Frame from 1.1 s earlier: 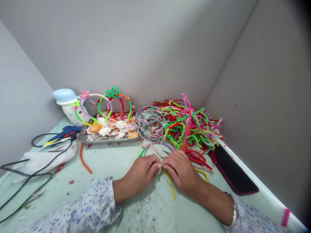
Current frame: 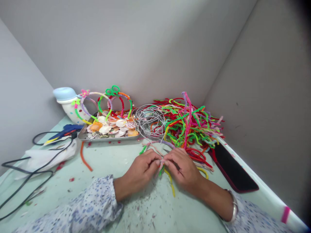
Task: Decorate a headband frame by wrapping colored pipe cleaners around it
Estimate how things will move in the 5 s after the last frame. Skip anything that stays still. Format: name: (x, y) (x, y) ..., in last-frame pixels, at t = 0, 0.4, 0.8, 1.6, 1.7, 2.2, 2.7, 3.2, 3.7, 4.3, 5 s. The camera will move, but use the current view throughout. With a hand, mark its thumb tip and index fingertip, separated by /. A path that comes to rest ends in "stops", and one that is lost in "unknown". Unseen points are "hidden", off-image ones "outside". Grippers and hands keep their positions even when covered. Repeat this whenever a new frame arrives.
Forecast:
pale pink pipe cleaner: (162, 163) (162, 166) (163, 167) (160, 157) (160, 157) (160, 158) (159, 159) (159, 159) (160, 158) (162, 161) (162, 160)
left hand: (160, 162)/(161, 169) (161, 162)/(163, 163) (163, 163)/(163, 162) (162, 162)/(162, 165) (162, 162)/(161, 166) (163, 162)/(162, 165) (161, 160)/(159, 167) (162, 160)/(161, 166) (162, 160)/(161, 168) (162, 164)/(163, 165) (162, 163)/(163, 165)

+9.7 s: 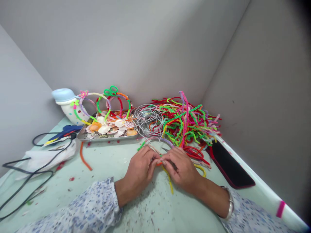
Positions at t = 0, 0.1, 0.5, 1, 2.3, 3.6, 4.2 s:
left hand: (158, 159)/(160, 161) (159, 159)/(161, 160) (159, 159)/(160, 162) (161, 159)/(160, 161) (159, 156)/(156, 169) (159, 161)/(162, 158) (160, 160)/(160, 161)

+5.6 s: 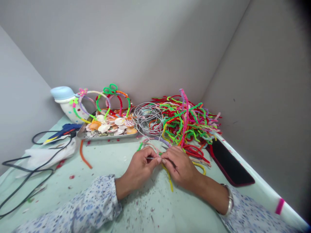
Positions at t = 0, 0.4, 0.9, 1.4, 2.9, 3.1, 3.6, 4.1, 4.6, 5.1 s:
left hand: (162, 158)/(158, 163) (162, 158)/(159, 161) (162, 157)/(158, 163) (158, 157)/(161, 154) (159, 156)/(163, 155) (158, 156)/(161, 156) (158, 155)/(161, 157) (159, 156)/(161, 160) (159, 156)/(160, 164) (158, 154)/(159, 162)

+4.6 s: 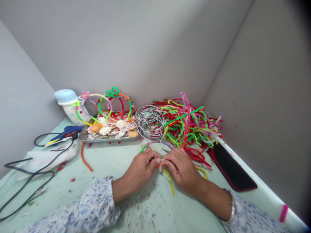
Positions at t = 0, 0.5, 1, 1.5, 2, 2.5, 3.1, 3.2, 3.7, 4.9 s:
pale pink pipe cleaner: (161, 164) (161, 163) (160, 165) (162, 164) (162, 164) (163, 164) (161, 160) (161, 161) (160, 161) (163, 158)
left hand: (160, 159)/(161, 167) (159, 157)/(160, 165) (160, 158)/(160, 168) (161, 159)/(162, 167) (160, 162)/(162, 164) (162, 162)/(160, 165) (163, 161)/(160, 166) (162, 161)/(161, 164) (161, 160)/(159, 166) (160, 160)/(165, 158)

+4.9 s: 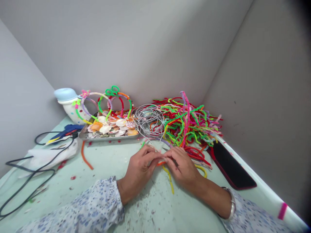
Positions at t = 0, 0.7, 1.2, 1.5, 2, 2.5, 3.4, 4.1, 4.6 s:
left hand: (160, 159)/(164, 156) (160, 157)/(163, 158) (160, 158)/(162, 159) (159, 158)/(162, 160) stops

